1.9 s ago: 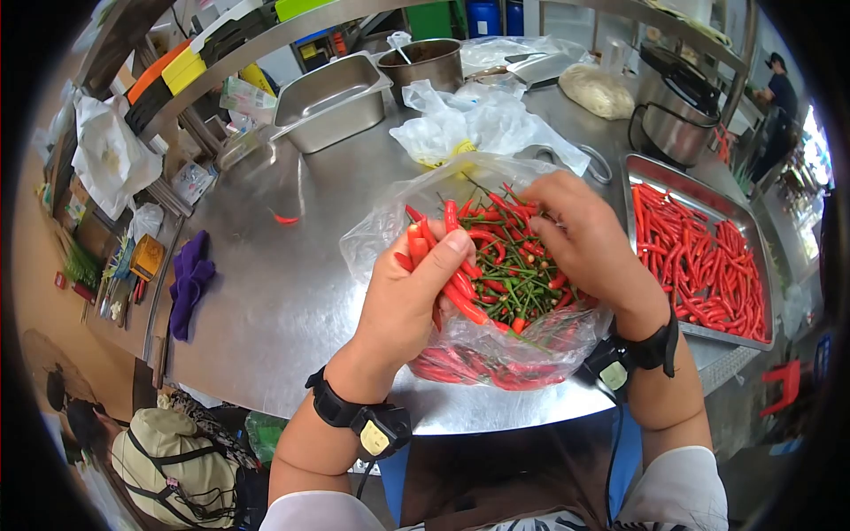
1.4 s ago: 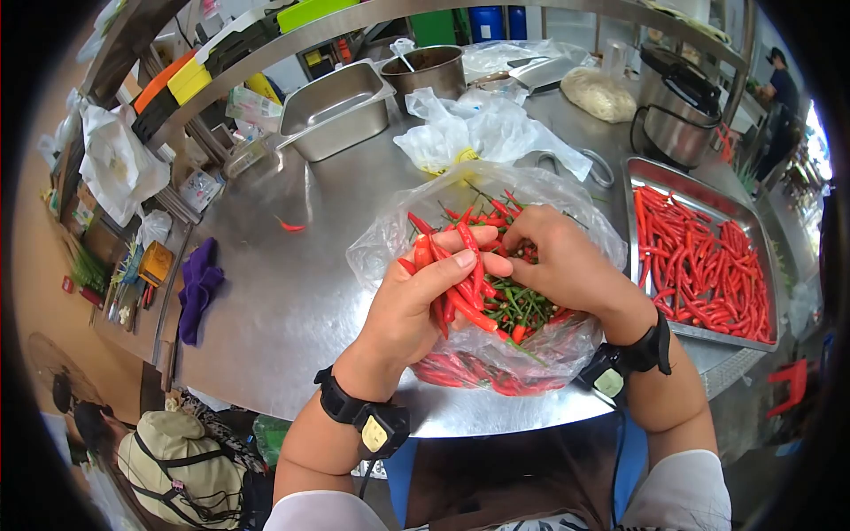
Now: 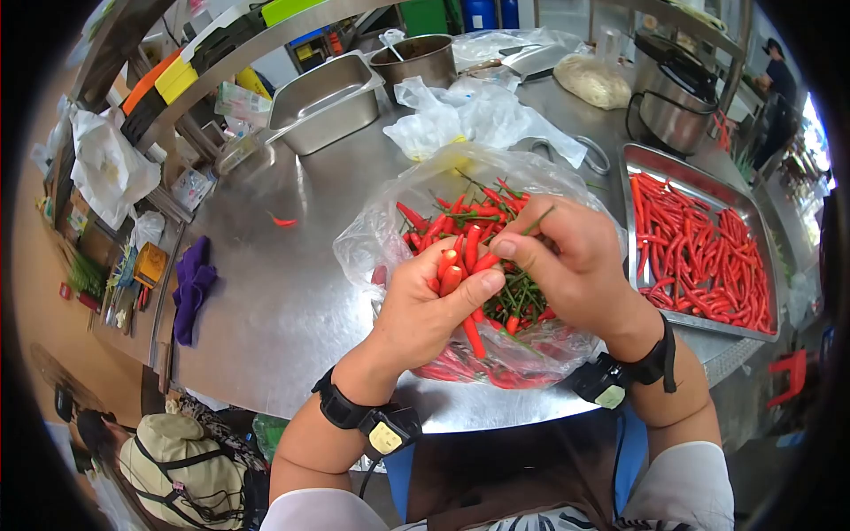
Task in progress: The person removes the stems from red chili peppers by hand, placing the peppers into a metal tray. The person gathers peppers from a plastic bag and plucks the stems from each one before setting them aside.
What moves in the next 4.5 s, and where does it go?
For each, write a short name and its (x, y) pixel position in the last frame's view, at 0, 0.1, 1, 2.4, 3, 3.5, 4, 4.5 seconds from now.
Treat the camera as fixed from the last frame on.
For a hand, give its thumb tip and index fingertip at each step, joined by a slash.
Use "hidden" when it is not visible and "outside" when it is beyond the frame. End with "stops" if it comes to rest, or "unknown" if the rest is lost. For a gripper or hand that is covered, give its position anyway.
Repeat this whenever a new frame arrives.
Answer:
left hand: (495, 275)/(494, 254) (494, 270)/(489, 247) (499, 280)/(493, 257) (499, 246)/(499, 236) (739, 214)/(674, 198) (517, 294)/(509, 271) (469, 342)/(476, 325) (453, 418)/(470, 390)
right hand: (498, 240)/(517, 241) (513, 238)/(531, 234) (506, 253)/(500, 245) (653, 322)/(645, 302) (769, 334)/(777, 311) (714, 341)/(721, 314) (592, 286)/(587, 280) (606, 361)/(598, 345)

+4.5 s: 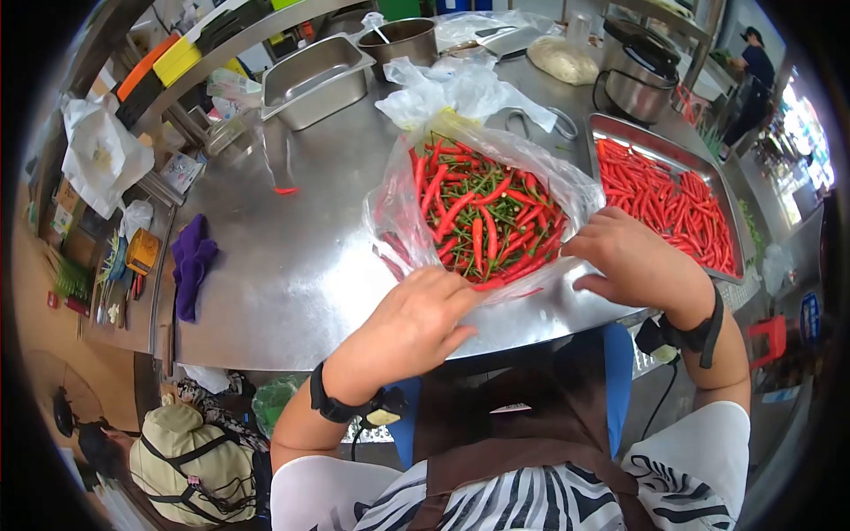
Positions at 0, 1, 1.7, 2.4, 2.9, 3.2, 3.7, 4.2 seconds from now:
bunch of red chili peppers: hidden hidden hidden hidden hidden hidden (478, 163) (458, 159)
left hand: (466, 329)/(479, 300) (469, 431)/(477, 407) (472, 338)/(490, 292) outside (446, 207)/(469, 161) (483, 171)/(499, 160) (475, 177)/(479, 150) (462, 169)/(469, 169)
right hand: (585, 273)/(577, 260) outside/(695, 519) (628, 327)/(627, 295) (776, 303)/(784, 214) (517, 232)/(504, 215) (497, 254)/(495, 250) (484, 148)/(481, 147) (511, 151)/(518, 143)

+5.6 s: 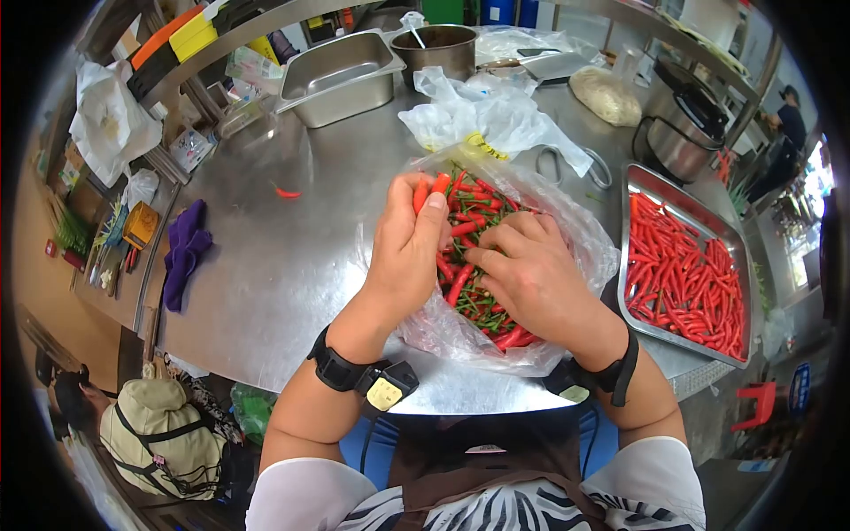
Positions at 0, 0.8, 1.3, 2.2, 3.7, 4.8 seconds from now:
bunch of red chili peppers: (430, 194) (488, 231) (445, 202) (453, 239) (446, 236) (455, 245)
left hand: (435, 193)/(443, 188) (492, 247)/(486, 234) (459, 209)/(462, 195) (492, 229)/(506, 215) (482, 228)/(478, 242) (496, 245)/(500, 221)
right hand: (489, 279)/(476, 255) (528, 232)/(540, 230) (539, 301)/(531, 279) (545, 244)/(552, 229) (548, 253)/(541, 230) (516, 258)/(536, 266)

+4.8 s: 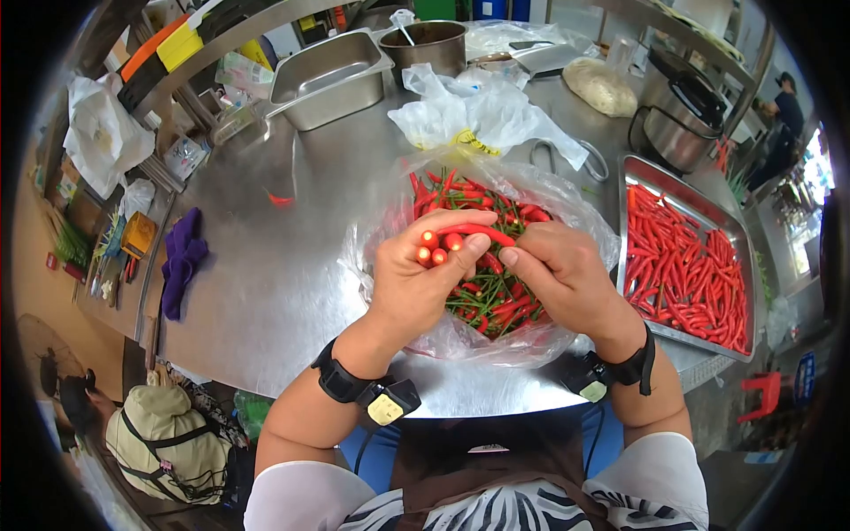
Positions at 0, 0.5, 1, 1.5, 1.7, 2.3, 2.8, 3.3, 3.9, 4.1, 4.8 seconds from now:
bunch of red chili peppers: (441, 247) (393, 222) (446, 245) (411, 245) (414, 222) (427, 236) (475, 263) (447, 233) (449, 242) (437, 236) (478, 270)
left hand: (483, 246)/(487, 221) (418, 202)/(433, 192) (488, 250)/(492, 230) (454, 229)/(457, 222) (443, 208)/(454, 196) (470, 228)/(466, 218) (507, 284)/(498, 259) (479, 238)/(470, 227) (488, 249)/(485, 245) (483, 235)/(491, 238) (509, 289)/(505, 268)
right hand: (506, 259)/(528, 266) (500, 280)/(514, 265) (497, 267)/(518, 264) (535, 226)/(545, 219) (548, 231)/(557, 219) (545, 244)/(539, 229) (525, 237)/(530, 244) (546, 244)/(539, 204) (537, 243)/(550, 241) (492, 269)/(506, 256) (525, 244)/(535, 245)

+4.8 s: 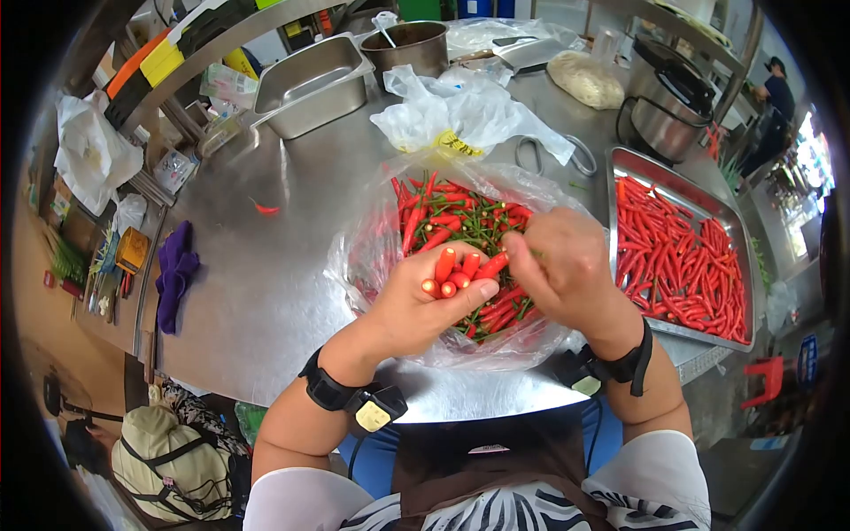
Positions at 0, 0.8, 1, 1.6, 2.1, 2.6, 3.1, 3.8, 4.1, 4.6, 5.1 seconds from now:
bunch of red chili peppers: (460, 273) (424, 246) (422, 245) (416, 246) (391, 241) (381, 238) (373, 231) (406, 240) (408, 247) (397, 236) (406, 236)
red chili pepper: hidden hidden hidden (460, 310) (460, 310) (460, 310) (456, 312) (462, 242) (461, 250) (418, 268) hidden
left hand: (491, 291)/(487, 270) (471, 257)/(459, 239) (464, 254)/(454, 243) (468, 254)/(452, 237) (440, 234)/(420, 222) (407, 214)/(411, 225) (390, 199)/(405, 191) (439, 233)/(443, 218) (452, 244)/(456, 232) (428, 220)/(425, 237) (451, 253)/(431, 242)
right hand: (506, 246)/(517, 245) (518, 263)/(515, 243) (534, 260)/(526, 241) (482, 257)/(477, 216) (480, 264)/(499, 278) (499, 253)/(513, 261) (485, 338)/(510, 323) (483, 273)/(494, 265) (475, 272)/(490, 266) (533, 250)/(531, 233) (500, 291)/(494, 283)

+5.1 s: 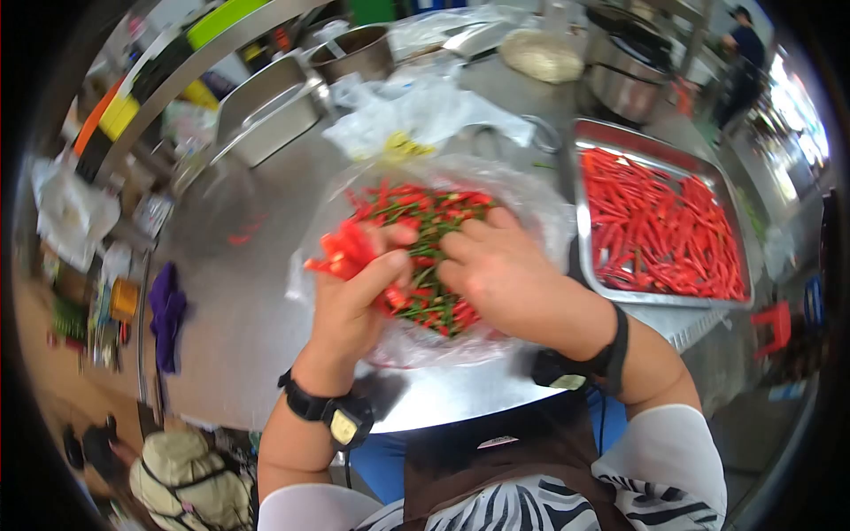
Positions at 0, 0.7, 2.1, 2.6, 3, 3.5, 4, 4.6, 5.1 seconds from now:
clear plastic bag of chili peppers: (432, 256) (432, 256) (452, 265) (447, 257) (416, 257) (418, 246) stops
bunch of red chili peppers: (352, 252) (409, 293) hidden hidden hidden hidden hidden hidden hidden
red chili pepper: hidden hidden hidden hidden hidden hidden hidden (394, 293) (363, 263)
left hand: (400, 262)/(378, 254) (449, 292)/(425, 279) (517, 198)/(498, 150) (450, 350)/(425, 306) (393, 352)/(398, 322) (403, 367)/(406, 318) (374, 320)/(375, 323) (399, 297)/(398, 275) (377, 280)/(378, 256)
right hand: (463, 290)/(456, 282) (466, 258)/(478, 246) (455, 255)/(446, 239) (463, 233)/(470, 187) (487, 359)/(468, 328) (503, 336)/(487, 307) (449, 291)/(428, 280) (413, 294)/(405, 281) (458, 221)/(449, 204)

